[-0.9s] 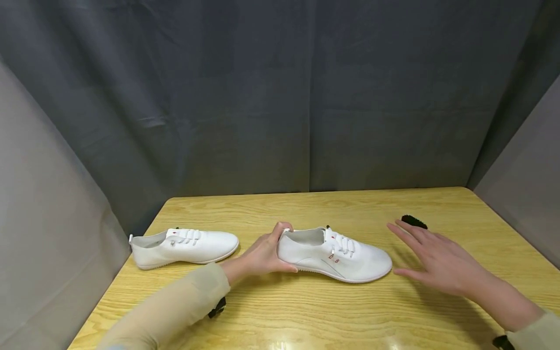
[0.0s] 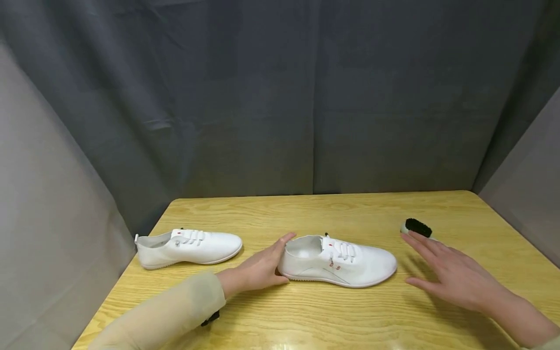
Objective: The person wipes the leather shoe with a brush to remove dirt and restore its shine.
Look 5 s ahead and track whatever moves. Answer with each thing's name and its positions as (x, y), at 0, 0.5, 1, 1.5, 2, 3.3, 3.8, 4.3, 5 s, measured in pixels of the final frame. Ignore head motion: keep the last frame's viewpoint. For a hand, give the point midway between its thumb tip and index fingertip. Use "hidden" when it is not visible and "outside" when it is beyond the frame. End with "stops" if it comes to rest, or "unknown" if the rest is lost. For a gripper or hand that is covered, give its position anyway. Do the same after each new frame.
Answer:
pale green shoe brush: (441, 249) (441, 249) (441, 249) (441, 249) (441, 249) (441, 249) (440, 248) (442, 245) (444, 220)
right hand: (406, 254) (401, 253) (391, 250) (392, 242) (419, 230) (442, 240) (441, 248) (444, 244) (449, 229)

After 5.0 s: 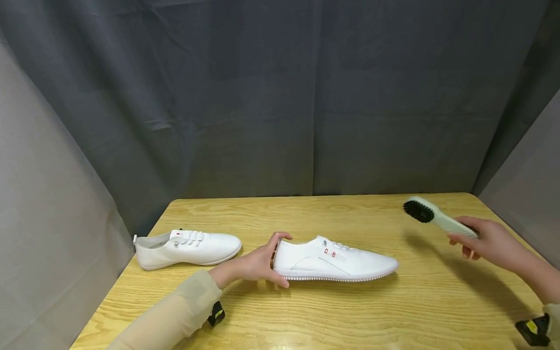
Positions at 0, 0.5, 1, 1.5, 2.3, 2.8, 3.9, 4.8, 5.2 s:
pale green shoe brush: (444, 222) (423, 216) (392, 214) (364, 220) (312, 256) (305, 262) (312, 266) (320, 268) (335, 238)
right hand: (449, 231) (429, 224) (403, 217) (373, 225) (323, 258) (315, 262) (322, 266) (329, 267) (343, 242)

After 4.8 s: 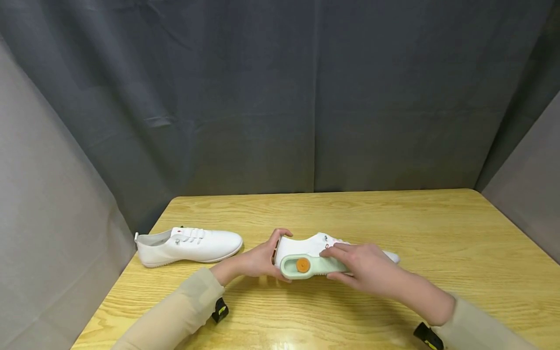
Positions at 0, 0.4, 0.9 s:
pale green shoe brush: (321, 265) (336, 235) (337, 245)
right hand: (330, 265) (344, 239) (347, 247)

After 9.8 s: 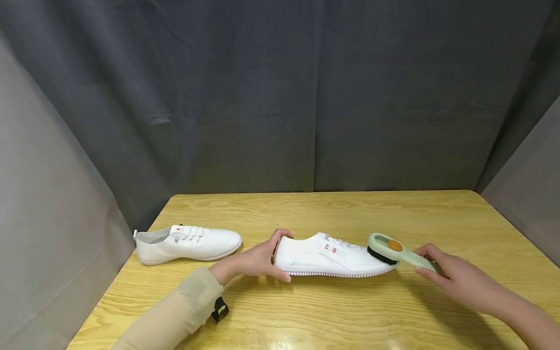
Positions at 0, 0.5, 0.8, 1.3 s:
pale green shoe brush: (405, 254) (427, 249) (408, 243) (402, 243)
right hand: (416, 261) (438, 257) (420, 250) (412, 248)

